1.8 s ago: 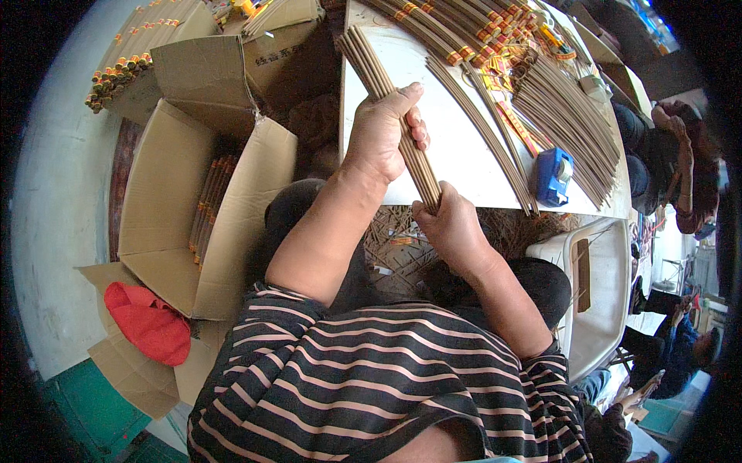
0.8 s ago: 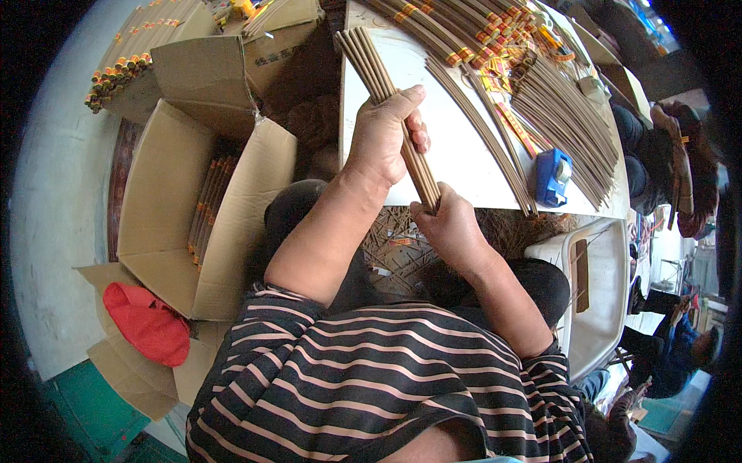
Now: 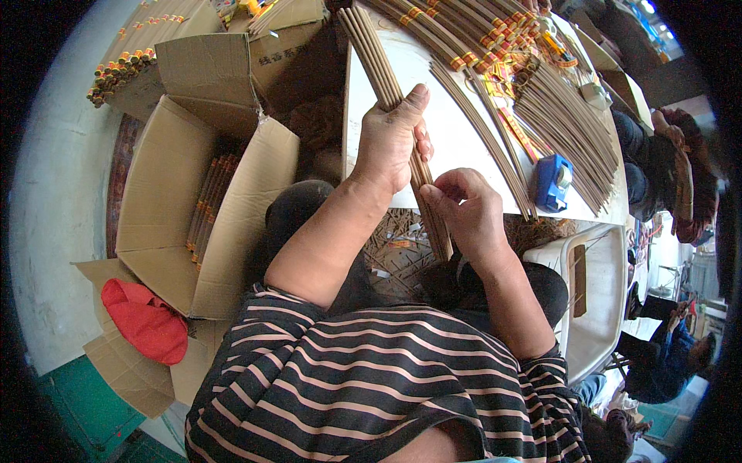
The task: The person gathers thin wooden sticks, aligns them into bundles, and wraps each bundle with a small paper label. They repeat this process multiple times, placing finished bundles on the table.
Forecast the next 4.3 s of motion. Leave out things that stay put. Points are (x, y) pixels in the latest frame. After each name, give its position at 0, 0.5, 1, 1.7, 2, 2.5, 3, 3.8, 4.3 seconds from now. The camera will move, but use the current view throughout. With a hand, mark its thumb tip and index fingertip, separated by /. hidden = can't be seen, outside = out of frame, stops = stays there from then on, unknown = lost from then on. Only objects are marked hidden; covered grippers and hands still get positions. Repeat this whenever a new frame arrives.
bundle of thin wooden sticks: (407, 133) (399, 129) (351, 111) (401, 119) (445, 72) (485, 95) (458, 77) (436, 157) (453, 217)
left hand: (424, 89)/(413, 115) (410, 79)/(405, 104) (338, 56)/(336, 80) (432, 90)/(415, 97) (553, 86)/(494, 90) (544, 119)/(518, 120) (531, 96)/(500, 99) (471, 85)/(453, 123) (533, 158)/(487, 229)
right hand: (426, 193)/(441, 188) (438, 199)/(448, 196) (508, 226)/(513, 225) (392, 199)/(403, 187) (411, 181)/(422, 165) (425, 150)/(422, 142) (422, 166)/(431, 159) (441, 241)/(458, 241) (430, 297)/(443, 290)

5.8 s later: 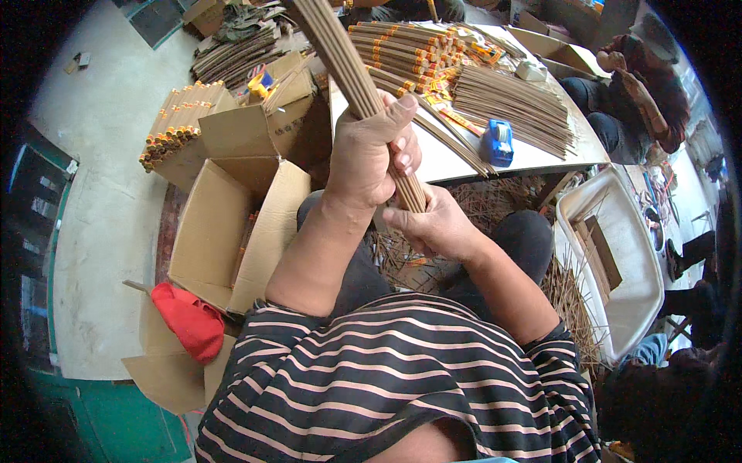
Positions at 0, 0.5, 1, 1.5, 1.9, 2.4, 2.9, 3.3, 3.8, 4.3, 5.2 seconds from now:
bundle of thin wooden sticks: (371, 116) (391, 88) (384, 94) (364, 141) (349, 171) (348, 172) (347, 159) (359, 147) (375, 188) (394, 209) (388, 196)
red and yellow paper label: hidden hidden hidden hidden hidden hidden (402, 145) (401, 200) (425, 215) (416, 226) (419, 190)
left hand: (412, 100)/(395, 113) (429, 108)/(411, 117) (417, 109)/(404, 118) (380, 164)/(369, 173) (365, 188)/(352, 198) (366, 190)/(355, 200) (367, 167)/(369, 165) (384, 152)/(377, 162) (395, 201)/(390, 202) (405, 235)/(409, 225) (412, 202)/(406, 198)
right hand: (388, 211)/(394, 205) (389, 156)/(388, 145) (384, 163)/(383, 146) (461, 119)/(468, 117) (466, 122)/(470, 126) (463, 119)/(470, 118) (411, 155)/(416, 150) (391, 185)/(393, 182) (407, 196)/(409, 198) (394, 210)/(403, 216) (392, 176)/(404, 184)

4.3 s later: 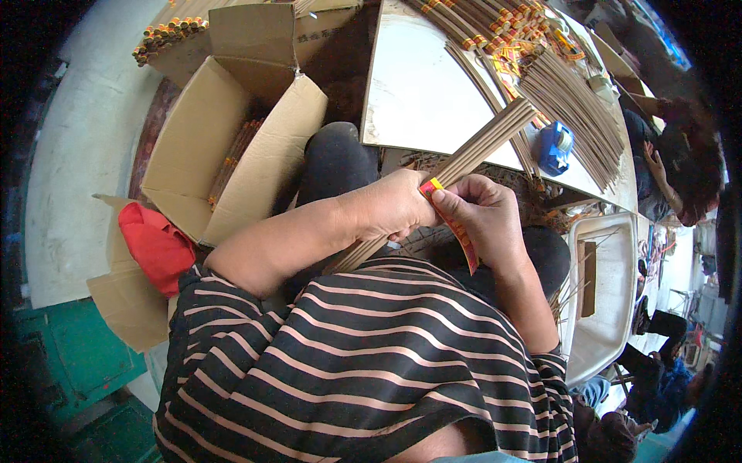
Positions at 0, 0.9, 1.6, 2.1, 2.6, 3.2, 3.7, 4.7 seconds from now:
bundle of thin wooden sticks: (431, 188) (427, 167) (438, 173) (449, 184) (453, 195) (460, 201) (450, 191) (455, 186)
red and yellow paper label: (454, 222) (469, 177) (467, 202) (451, 183) (452, 194) (467, 219) (454, 191) (456, 188)
left hand: (435, 224)/(442, 211) (453, 184)/(448, 177) (449, 206)/(453, 194) (457, 225)/(459, 213) (463, 232)/(468, 217) (465, 196)/(464, 222) (444, 170)/(452, 206) (458, 183)/(452, 171)
right hand: (436, 194)/(442, 202) (444, 147)/(452, 161) (441, 173)/(456, 185) (447, 188)/(446, 167) (454, 194)/(452, 175) (461, 203)/(458, 176) (455, 198)/(460, 191) (458, 201)/(454, 200)

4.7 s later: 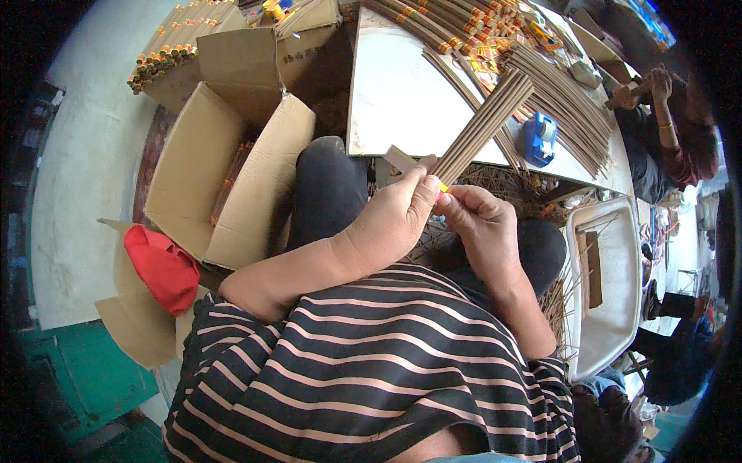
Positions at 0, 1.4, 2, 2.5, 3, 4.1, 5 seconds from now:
bundle of thin wooden sticks: (435, 185) (457, 228) (455, 198) (449, 193) (445, 193) (448, 180) (444, 185)
red and yellow paper label: (436, 188) (446, 229) (437, 192) (431, 198) (440, 210) (446, 183) (441, 189)
left hand: (435, 181)/(433, 172) (447, 216)/(437, 175) (445, 190)/(438, 231) (446, 199)/(447, 179) (439, 216)/(445, 170) (433, 201)/(442, 162) (435, 180)/(443, 199)
right hand: (439, 199)/(436, 199) (446, 253)/(446, 216) (453, 208)/(447, 185) (451, 194)/(452, 178) (455, 189)/(456, 181) (444, 193)/(451, 168) (468, 165)/(463, 136)

